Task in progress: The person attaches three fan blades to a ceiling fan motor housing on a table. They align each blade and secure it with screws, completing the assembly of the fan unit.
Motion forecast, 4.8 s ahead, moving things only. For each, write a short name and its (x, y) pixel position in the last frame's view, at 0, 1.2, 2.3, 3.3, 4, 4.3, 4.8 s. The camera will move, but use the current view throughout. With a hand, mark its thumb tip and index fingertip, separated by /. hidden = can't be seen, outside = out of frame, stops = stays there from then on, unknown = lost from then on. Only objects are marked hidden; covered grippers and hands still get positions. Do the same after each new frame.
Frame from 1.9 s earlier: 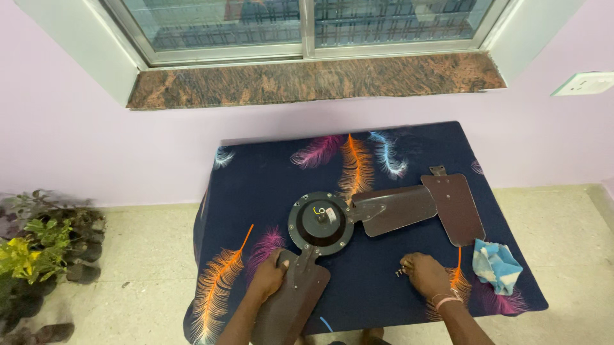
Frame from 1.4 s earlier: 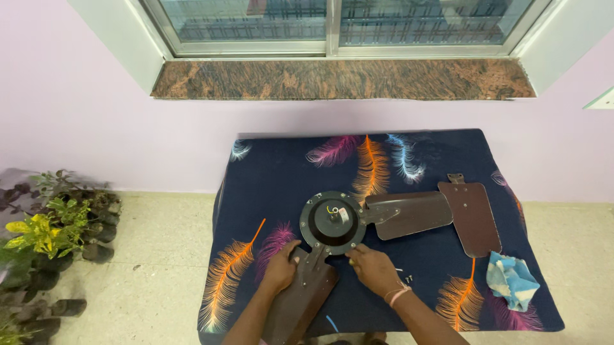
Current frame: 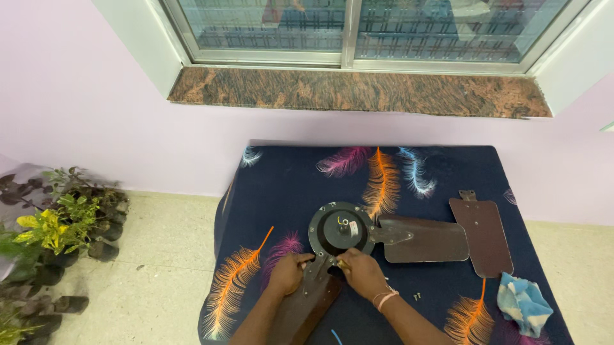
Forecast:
small screwdriver: (384, 277) hidden (397, 286) (365, 262) stops
left hand: (306, 264)/(312, 254) (307, 264)/(309, 242) stops
right hand: (342, 267)/(338, 262) (346, 267)/(361, 236) (351, 267)/(352, 255) (323, 253)/(319, 251) stops

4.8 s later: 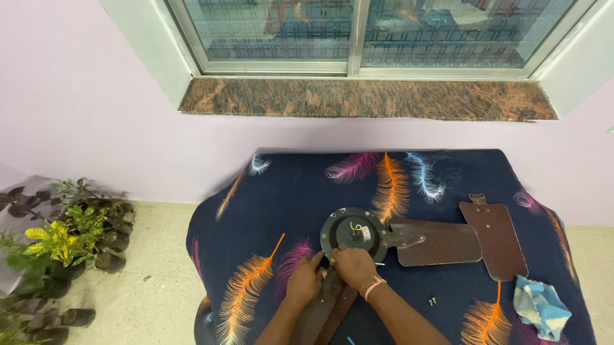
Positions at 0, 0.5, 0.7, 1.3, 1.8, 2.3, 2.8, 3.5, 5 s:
small screwdriver: (379, 264) (349, 230) (345, 240) (340, 248) (340, 248) (340, 249) (334, 251) (334, 243) (335, 248)
right hand: (335, 264)/(336, 257) (344, 234)/(347, 217) (342, 241)/(347, 225) (335, 249)/(341, 237) (335, 249)/(343, 238) (334, 250)/(342, 241) (330, 252)/(336, 243) stops

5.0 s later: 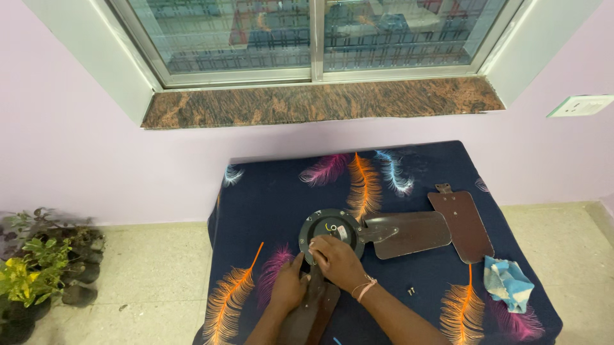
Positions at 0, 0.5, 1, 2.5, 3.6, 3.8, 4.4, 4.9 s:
brown fan blade: (312, 314) (312, 315) (311, 317) (313, 315) (312, 312) (312, 312) (283, 302) (262, 294)
small screwdriver: (313, 249) (315, 251) (313, 250) (319, 247) (409, 284) (410, 286) (460, 258) (459, 265)
left hand: (309, 278)/(301, 250) (310, 278)/(301, 251) (310, 278)/(301, 250) (312, 279)/(303, 251) (310, 267)/(297, 245) (307, 271)/(299, 244) (343, 280)/(336, 276) (329, 259)/(330, 264)
right hand: (312, 252)/(313, 247) (313, 253)/(315, 242) (313, 257)/(313, 249) (318, 248)/(321, 245) (403, 290)/(409, 286) (407, 289)/(410, 285) (444, 250)/(466, 247) (439, 265)/(444, 267)

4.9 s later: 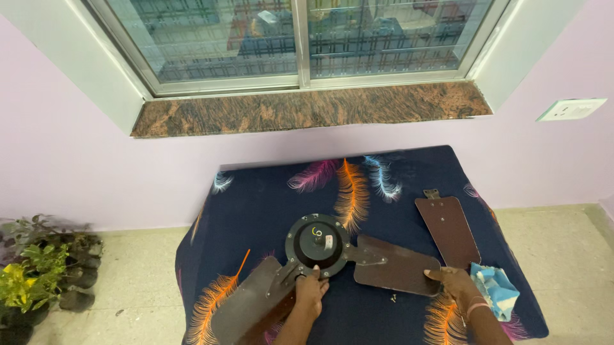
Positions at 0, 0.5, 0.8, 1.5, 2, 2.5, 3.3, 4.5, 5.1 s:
brown fan blade: (249, 303) (245, 237) (265, 207) (270, 199) (298, 186) (331, 187) stops
brown fan blade: (449, 231) (449, 231) (449, 231) (449, 231) (449, 231) (449, 231) (452, 227) (405, 261) (395, 233)
small screwdriver: (447, 272) (400, 327) (390, 314) (367, 284) (360, 304) (380, 317) hidden hidden hidden
left hand: (317, 267)/(319, 272) (300, 253)/(301, 254) (303, 252)/(293, 242) (321, 279)/(284, 249) (299, 275)/(286, 241) (294, 261)/(292, 241) (288, 268)/(292, 240) (362, 271)/(363, 264) (358, 247)/(365, 244)
right hand: (427, 273)/(432, 274) (385, 335)/(387, 335) (329, 341)/(332, 340) (342, 245)/(343, 248) (338, 261)/(341, 269) (344, 271)/(349, 278) (450, 264)/(455, 261) (448, 248)/(443, 256) (449, 245)/(442, 243)

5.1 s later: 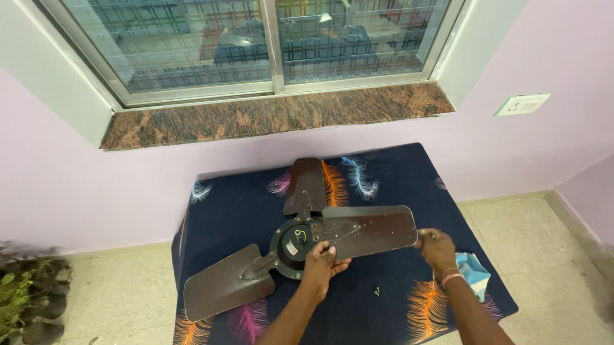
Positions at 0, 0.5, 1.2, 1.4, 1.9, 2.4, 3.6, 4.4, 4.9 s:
brown fan blade: (305, 187) (305, 187) (305, 187) (305, 187) (305, 187) (305, 187) (291, 189) (282, 192) (281, 190)
brown fan blade: (367, 230) (371, 247) (364, 251) (363, 253) (367, 255) (371, 257) (384, 269) (384, 261) (383, 256)
small screwdriver: hidden hidden hidden hidden hidden hidden (404, 293) (404, 287) (411, 281)
left hand: (332, 246)/(339, 243) (339, 259)/(342, 255) (336, 263)/(340, 260) (336, 265)/(340, 262) (340, 266)/(345, 263) (337, 268)/(344, 264) (312, 273)/(320, 280) (345, 270)/(350, 269) (343, 264)/(351, 262)
right hand: (419, 238)/(413, 237) (372, 293)/(378, 293) (378, 299)/(376, 295) (376, 300)/(378, 295) (368, 299)/(372, 294) (360, 294)/(355, 244) (365, 279)/(353, 254) (364, 273)/(352, 251) (365, 270)/(353, 248)

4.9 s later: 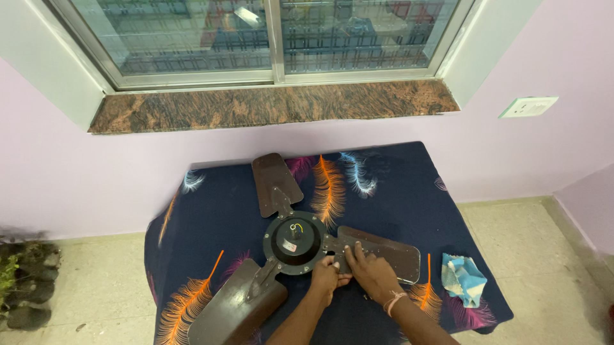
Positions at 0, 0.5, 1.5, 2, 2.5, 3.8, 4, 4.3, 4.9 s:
small screwdriver: (405, 281) hidden hidden (369, 330) (369, 332) (386, 323) (403, 337) hidden hidden
left hand: (337, 262)/(345, 260) (336, 263)/(343, 259) (336, 266)/(344, 264) (335, 268)/(344, 268) (315, 261)/(324, 267) (335, 263)/(346, 264) stops
right hand: (359, 269)/(348, 246) (365, 297)/(369, 284) (356, 304)/(356, 297) (371, 278)/(370, 286) (371, 281)/(367, 287) (373, 272)/(374, 282) (373, 287)/(376, 284) (360, 303)/(367, 291) (364, 306)/(359, 295)

